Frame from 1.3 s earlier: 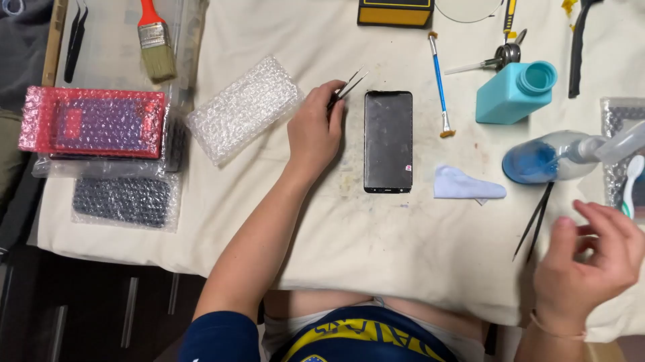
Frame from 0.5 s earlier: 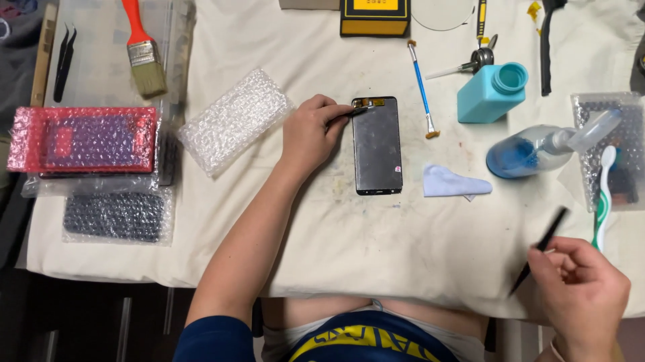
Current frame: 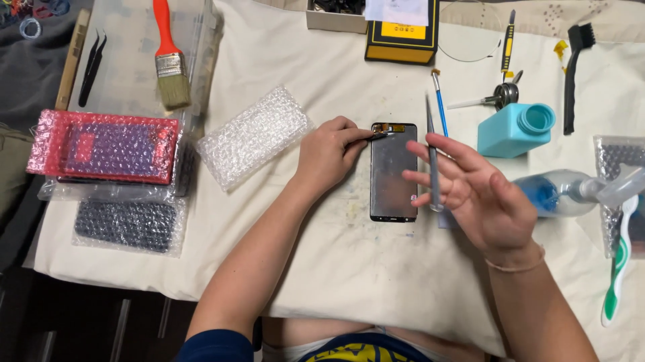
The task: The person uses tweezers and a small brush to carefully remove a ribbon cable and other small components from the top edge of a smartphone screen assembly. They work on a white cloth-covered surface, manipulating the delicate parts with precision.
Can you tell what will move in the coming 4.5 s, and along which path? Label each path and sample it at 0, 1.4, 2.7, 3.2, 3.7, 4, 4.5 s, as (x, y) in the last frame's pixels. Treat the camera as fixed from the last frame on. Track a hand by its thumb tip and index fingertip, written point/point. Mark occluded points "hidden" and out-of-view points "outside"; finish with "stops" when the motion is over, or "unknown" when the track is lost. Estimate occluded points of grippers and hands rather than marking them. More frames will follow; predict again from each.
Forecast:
short black tweezers: (359, 140) (358, 135) (364, 124) (360, 122) (346, 120) (329, 112) (322, 121)
long black tweezers: (432, 153) (439, 141) (463, 152) (474, 155) (471, 158) (468, 156) (424, 128)
left hand: (364, 140)/(372, 134) (362, 142)/(369, 134) (359, 132)/(365, 132) (359, 133)/(365, 137) (343, 129)/(344, 130) (328, 123)/(328, 115) (380, 134)/(381, 125)
right hand: (492, 178)/(429, 138) (427, 133)/(425, 120) (409, 138)/(401, 128) (419, 137)/(411, 127) (417, 136)/(406, 132) (414, 135)/(402, 131) (430, 130)/(420, 120)

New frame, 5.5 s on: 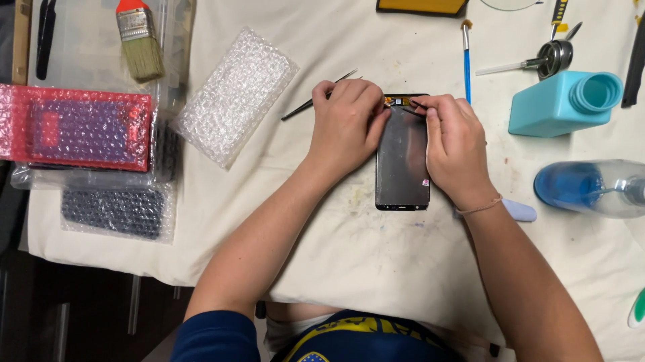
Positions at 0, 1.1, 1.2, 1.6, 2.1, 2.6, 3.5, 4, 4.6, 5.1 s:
short black tweezers: (312, 102) (312, 102) (312, 102) (334, 83) (316, 92) (349, 122) (361, 127) stops
long black tweezers: (423, 111) (431, 127) (427, 128) (425, 127) (424, 128) (428, 127) (432, 129) (438, 111) (487, 128) (455, 131)
left hand: (384, 112)/(375, 113) (390, 182)/(390, 135) (388, 185)/(391, 135) (362, 133)/(357, 90) (303, 101)/(311, 99) (346, 128)/(358, 115) (358, 122)/(355, 128) (360, 122)/(351, 130) stops
right hand: (435, 106)/(417, 105) (412, 121)/(402, 114) (415, 118)/(401, 114) (414, 119)/(400, 123) (416, 120)/(401, 124) (413, 119)/(400, 123) (412, 121)/(400, 125) (448, 111)/(444, 89) (433, 130)/(418, 123) (406, 138)/(408, 133)

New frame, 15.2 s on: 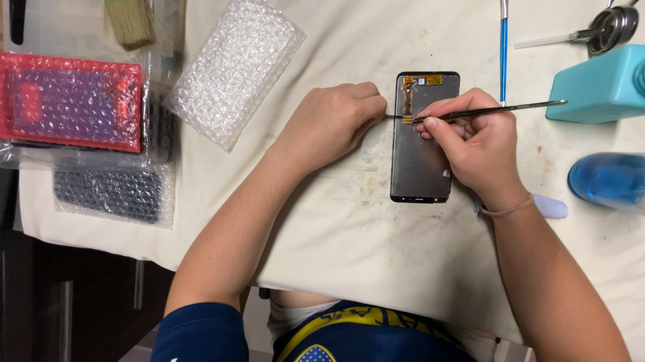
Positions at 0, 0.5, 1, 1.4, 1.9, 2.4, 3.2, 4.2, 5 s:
short black tweezers: (389, 117) (389, 117) (389, 116) (389, 116) (389, 117) (388, 117) (389, 116) (387, 116) (387, 101)
long black tweezers: (488, 111) (488, 110) (485, 113) (491, 111) (489, 115) (480, 118) (500, 108) (488, 83) (491, 75)
right hand: (429, 117)/(433, 116) (427, 115)/(434, 115) (426, 115)/(432, 115) (433, 114)/(439, 116) (430, 118)/(436, 116) (423, 119)/(430, 115) (436, 113)/(446, 117) (427, 91)/(434, 92) (432, 76)/(442, 75)

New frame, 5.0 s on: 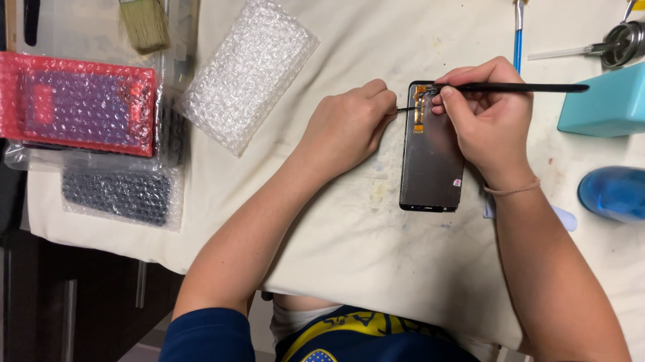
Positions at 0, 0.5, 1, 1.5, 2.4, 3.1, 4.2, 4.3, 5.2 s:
short black tweezers: (400, 110) (400, 111) (399, 111) (400, 111) (399, 110) (399, 110) (395, 112) (392, 113) (376, 104)
long black tweezers: (507, 87) (507, 82) (510, 73) (516, 66) (518, 64) (518, 65) (549, 102) (547, 114) (550, 161)
left hand: (389, 111)/(383, 117) (388, 111)/(384, 118) (387, 112)/(382, 117) (387, 113)/(383, 118) (386, 110)/(384, 116) (385, 111)/(384, 116) (391, 116)/(384, 112) (388, 119)/(385, 113) (452, 163)/(435, 103)
right hand: (446, 86)/(456, 85) (445, 85)/(451, 88) (443, 77)/(455, 81) (449, 73)/(473, 73) (453, 70)/(477, 68) (454, 69)/(478, 69) (504, 67)/(515, 59) (520, 74)/(520, 66) (561, 142)/(559, 115)

